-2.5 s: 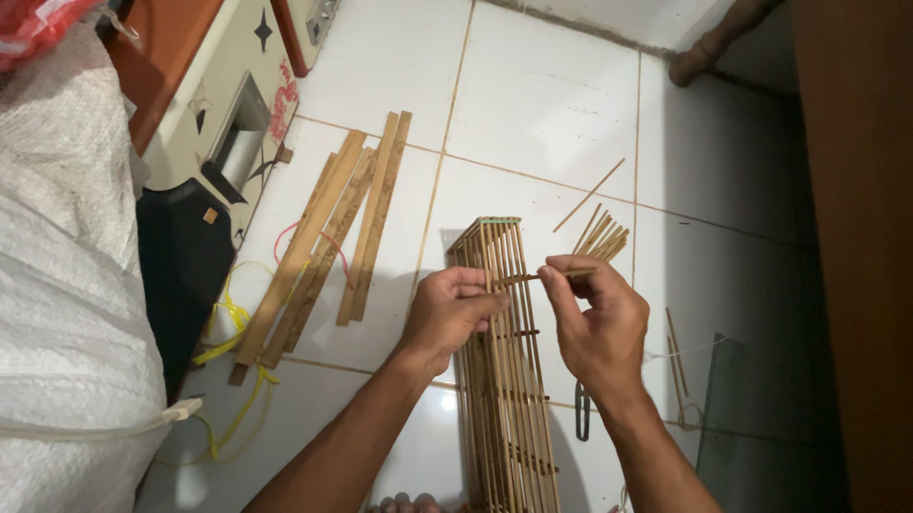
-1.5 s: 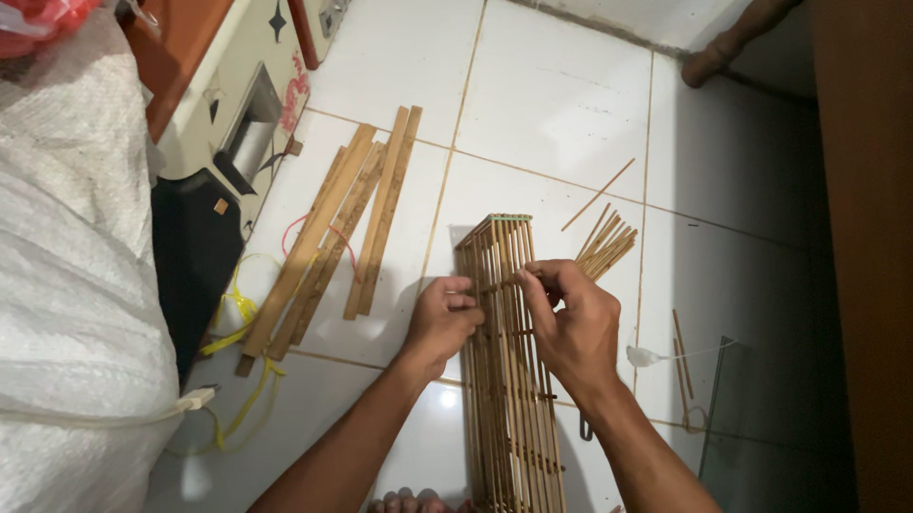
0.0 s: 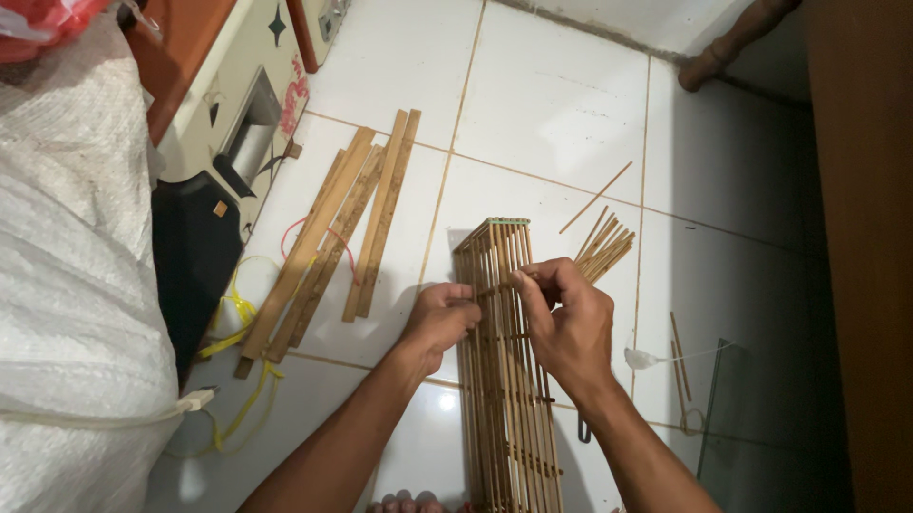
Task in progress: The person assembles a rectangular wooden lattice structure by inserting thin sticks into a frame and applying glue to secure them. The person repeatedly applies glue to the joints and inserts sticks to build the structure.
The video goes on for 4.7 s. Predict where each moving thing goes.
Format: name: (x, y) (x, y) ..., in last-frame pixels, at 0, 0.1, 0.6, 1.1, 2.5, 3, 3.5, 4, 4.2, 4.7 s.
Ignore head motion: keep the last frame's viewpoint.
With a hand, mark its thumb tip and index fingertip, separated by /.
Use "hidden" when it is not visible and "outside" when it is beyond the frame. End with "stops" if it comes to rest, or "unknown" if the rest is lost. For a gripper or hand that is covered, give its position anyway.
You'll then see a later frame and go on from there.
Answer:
left hand: (477, 315)/(480, 301) (478, 312)/(483, 300) (456, 310)/(455, 285) (464, 308)/(456, 285) (469, 310)/(469, 274) (494, 307)/(494, 288) (486, 298)/(492, 295) (489, 295)/(476, 297) (490, 294)/(478, 300) (464, 324)/(466, 285)
right hand: (519, 275)/(526, 276) (515, 277)/(522, 278) (509, 291)/(517, 278) (499, 294)/(512, 291) (537, 291)/(540, 272) (519, 308)/(544, 271) (496, 339)/(545, 306) (493, 341)/(542, 310) (495, 341)/(541, 307) (504, 337)/(548, 307)

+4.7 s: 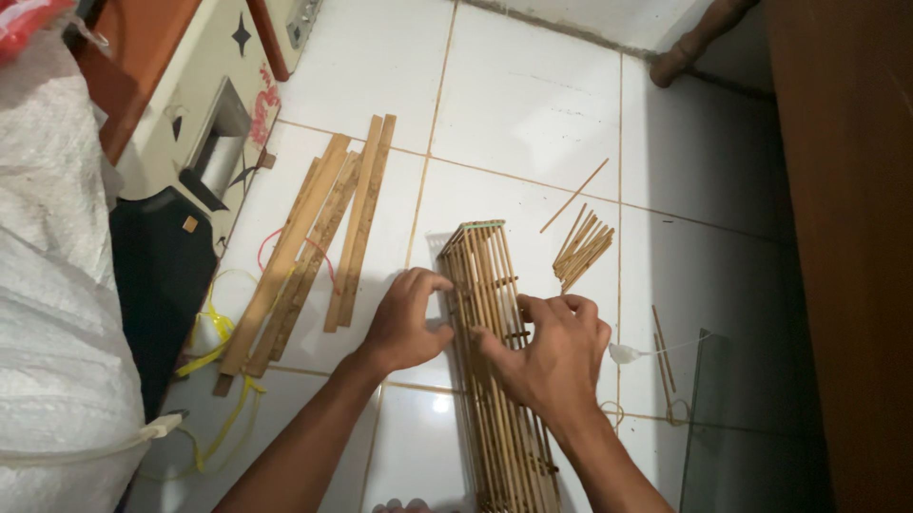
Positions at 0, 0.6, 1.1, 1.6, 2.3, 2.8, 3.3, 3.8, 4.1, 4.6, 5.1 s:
rectangular wooden lattice frame: (498, 370) (498, 370) (494, 368) (492, 365) (492, 350) (493, 350) (495, 351) (494, 352) (494, 354) (499, 359) (506, 365)
thin wooden stick: hidden hidden hidden hidden hidden hidden (572, 233) (534, 241) (505, 258) (485, 280) (486, 280)
left hand: (445, 325)/(444, 286) (449, 312)/(446, 308) (448, 306)/(447, 304) (450, 293)/(453, 296) (440, 299)/(451, 296) (450, 299)/(450, 295) (471, 297)/(458, 264) (490, 289)/(487, 293) (474, 293)/(479, 292) (475, 310)/(464, 259) (478, 307)/(470, 266)
right hand: (482, 336)/(525, 304) (483, 336)/(523, 304) (479, 336)/(521, 300) (482, 336)/(516, 304) (572, 270)/(567, 254) (563, 263)/(558, 258) (588, 210)/(593, 200) (546, 226)/(558, 216) (512, 254)/(527, 242) (512, 266)/(524, 238) (525, 262)/(530, 248)

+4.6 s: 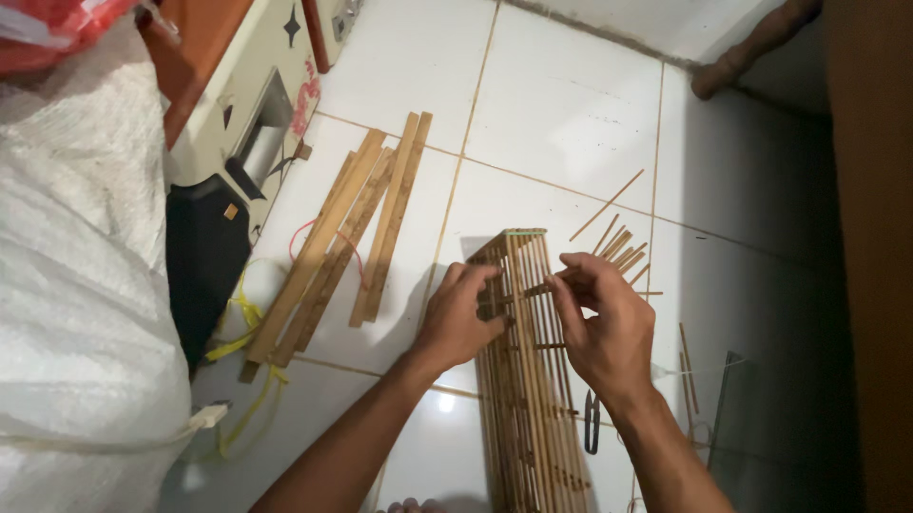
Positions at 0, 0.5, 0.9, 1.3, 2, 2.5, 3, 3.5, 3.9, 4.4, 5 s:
thin wooden stick: (525, 294) (523, 293) (521, 295) (515, 297) (513, 295) (516, 298) (513, 299) (505, 300) (502, 300) hidden hidden
left hand: (505, 321)/(497, 268) (507, 316)/(501, 275) (505, 318)/(500, 276) (506, 318)/(500, 279) (477, 325)/(479, 295) (487, 314)/(480, 279) (482, 310)/(484, 294) (465, 311)/(471, 306) (460, 308)/(468, 305) (461, 312)/(467, 310) (474, 317)/(469, 313)
right hand: (553, 281)/(568, 254) (566, 278)/(572, 264) (558, 279)/(563, 265) (548, 287)/(549, 280) (554, 291)/(557, 282) (552, 295)/(552, 288) (549, 296)/(549, 287) (540, 309)/(535, 295) (532, 313)/(528, 295) (526, 326)/(519, 300) (547, 336)/(546, 309)

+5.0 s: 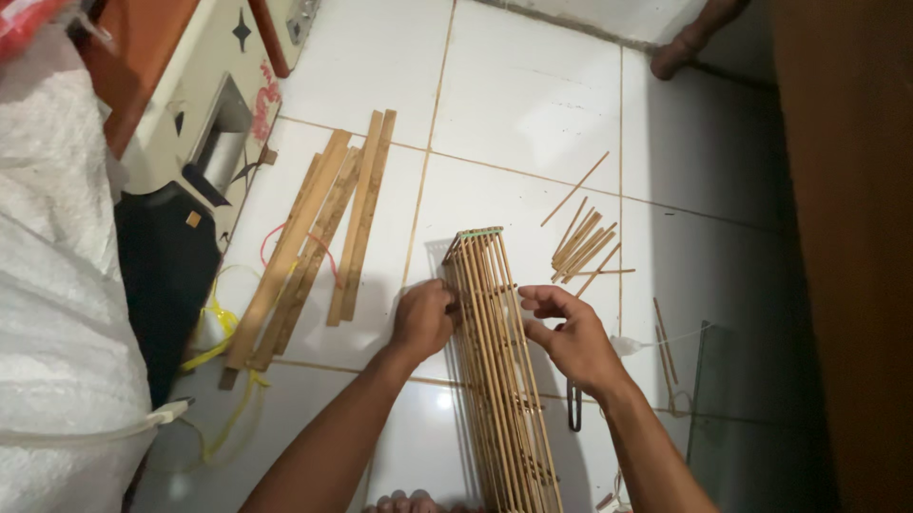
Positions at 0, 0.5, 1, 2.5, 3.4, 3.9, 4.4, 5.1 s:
rectangular wooden lattice frame: (501, 372) (500, 366) (500, 361) stops
left hand: (455, 312)/(449, 308) (447, 312)/(455, 306) (452, 312)/(454, 307) (464, 255)/(460, 271) (492, 276)/(474, 288) (490, 277)/(486, 282) stops
right hand: (525, 324)/(522, 298) (500, 307)/(496, 280) (487, 305)/(482, 279) (485, 304)/(480, 292) (486, 305)/(481, 284) (484, 311)/(477, 283) (488, 309)/(483, 281) (474, 311)/(469, 288)

